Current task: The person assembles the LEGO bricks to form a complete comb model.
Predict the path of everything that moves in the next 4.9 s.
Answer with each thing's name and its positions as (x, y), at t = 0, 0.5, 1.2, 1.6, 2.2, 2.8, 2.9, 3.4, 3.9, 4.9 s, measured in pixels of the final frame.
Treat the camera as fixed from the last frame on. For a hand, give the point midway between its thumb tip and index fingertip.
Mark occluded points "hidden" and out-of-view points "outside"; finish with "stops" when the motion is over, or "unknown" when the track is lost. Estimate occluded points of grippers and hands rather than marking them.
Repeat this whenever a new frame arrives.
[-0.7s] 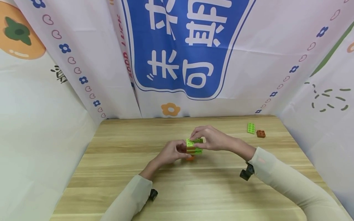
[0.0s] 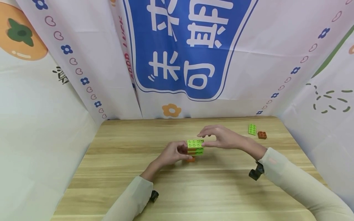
right hand: (195, 142) (205, 139) (220, 135) (228, 133) (243, 131) (252, 134) stops

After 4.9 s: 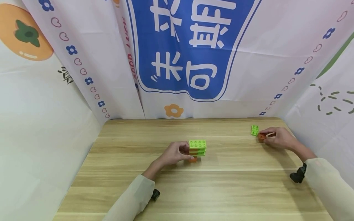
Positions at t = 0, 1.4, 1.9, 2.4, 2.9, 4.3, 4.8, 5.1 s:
orange square LEGO brick: (262, 137) (240, 136) (231, 136) (223, 135) (213, 135) (195, 140) stops
right hand: (257, 136) (234, 137) (226, 136) (217, 136) (208, 136) (190, 142) stops

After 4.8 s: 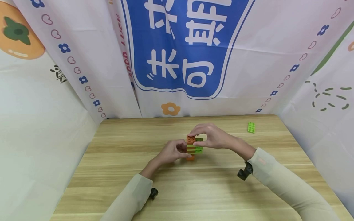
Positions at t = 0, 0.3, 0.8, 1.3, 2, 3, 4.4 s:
right hand: (186, 141) (185, 140) (185, 140) (185, 140) (185, 140) (205, 135) (235, 129)

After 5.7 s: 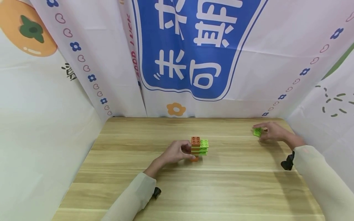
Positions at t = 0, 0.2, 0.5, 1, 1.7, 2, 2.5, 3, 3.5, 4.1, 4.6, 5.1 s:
lime green LEGO plate: (257, 131) (257, 132) (257, 133) (257, 133) (255, 135) (255, 136) (247, 135) (237, 133) (230, 133) (223, 133) (218, 133) (210, 135)
right hand: (250, 134) (250, 134) (251, 134) (248, 136) (247, 136) (246, 137) (238, 136) (229, 135) (221, 135) (214, 135) (208, 136) (201, 138)

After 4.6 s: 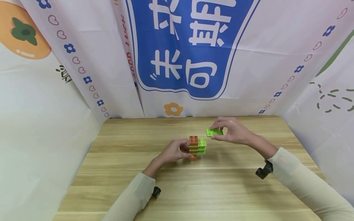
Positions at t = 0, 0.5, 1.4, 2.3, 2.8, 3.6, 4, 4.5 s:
lime green LEGO plate: (215, 132) (207, 134) (200, 137) stops
right hand: (206, 135) (198, 137) (191, 139) (188, 140) (188, 140) (188, 140) (189, 139) (194, 139)

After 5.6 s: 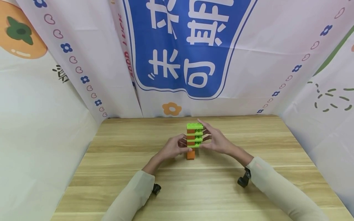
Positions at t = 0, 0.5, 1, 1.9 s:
orange square LEGO brick: (191, 131) (190, 126) stops
left hand: (187, 145) (185, 137) (183, 133) (183, 134)

